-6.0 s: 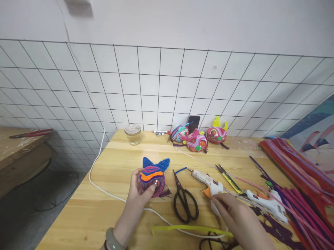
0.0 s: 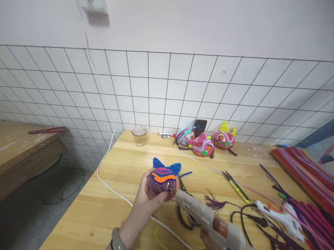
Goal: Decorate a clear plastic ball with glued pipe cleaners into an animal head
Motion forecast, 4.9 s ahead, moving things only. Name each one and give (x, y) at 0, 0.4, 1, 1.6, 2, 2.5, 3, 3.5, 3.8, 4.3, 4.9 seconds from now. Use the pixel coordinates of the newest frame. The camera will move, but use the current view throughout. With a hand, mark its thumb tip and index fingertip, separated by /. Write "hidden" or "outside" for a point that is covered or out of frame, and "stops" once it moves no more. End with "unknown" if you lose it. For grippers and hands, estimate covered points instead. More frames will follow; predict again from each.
yellow pipe cleaner: (159, 239) (159, 239) (159, 239) (159, 239) (159, 239) (201, 247) (180, 211) hidden hidden hidden (190, 177)
white glue gun with orange trigger: hidden hidden (241, 199) (223, 192) (217, 190) stops
left hand: (166, 189)/(157, 171) (165, 189)/(157, 171) (163, 187)/(155, 170) (163, 187)/(154, 168) (163, 186)/(153, 168) (163, 185)/(152, 168) (165, 188)/(155, 168) (166, 187)/(157, 168) (166, 188)/(160, 172) (166, 186)/(156, 171) (164, 190)/(150, 167)

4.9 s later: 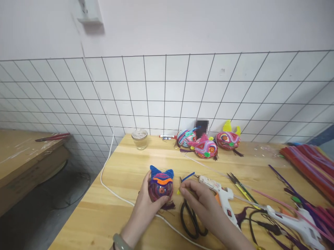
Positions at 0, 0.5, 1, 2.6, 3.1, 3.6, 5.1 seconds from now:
decorated plastic ball with blue ears: (161, 187) (160, 180) (160, 180) (160, 180) (180, 188) hidden (169, 189)
yellow pipe cleaner: (178, 192) (174, 192) (164, 195) (170, 188) (214, 229) (225, 234) (175, 187)
left hand: (165, 196)/(151, 171) (165, 198)/(166, 190) (162, 201)/(168, 204) (158, 183)/(148, 174) (175, 201)/(175, 183) unknown
right hand: (181, 188)/(182, 198) (176, 191)/(176, 200) (170, 201)/(168, 209) (175, 189)/(174, 198) (167, 209)/(162, 213) (166, 213)/(160, 214) (182, 190)/(179, 193)

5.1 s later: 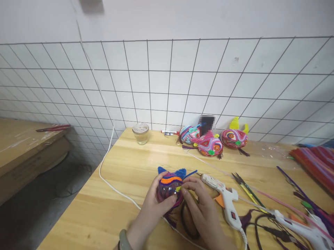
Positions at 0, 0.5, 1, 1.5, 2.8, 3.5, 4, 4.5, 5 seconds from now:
yellow pipe cleaner: (178, 189) (178, 189) (177, 190) (176, 191) (174, 194) (175, 196) stops
right hand: (184, 189)/(181, 192) (183, 189)/(180, 192) (183, 191)/(179, 193) (181, 192)/(178, 195) (179, 194)/(178, 197) stops

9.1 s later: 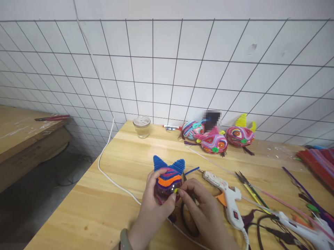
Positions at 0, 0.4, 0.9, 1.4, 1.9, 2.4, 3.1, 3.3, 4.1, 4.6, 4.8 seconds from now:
yellow pipe cleaner: (176, 190) (176, 192) (177, 192) (183, 225) (183, 223) (182, 226) stops
left hand: (175, 191)/(168, 172) (174, 193)/(167, 174) (173, 194)/(167, 175) (172, 191)/(163, 174) (171, 189)/(160, 171) (174, 189)/(162, 173) stops

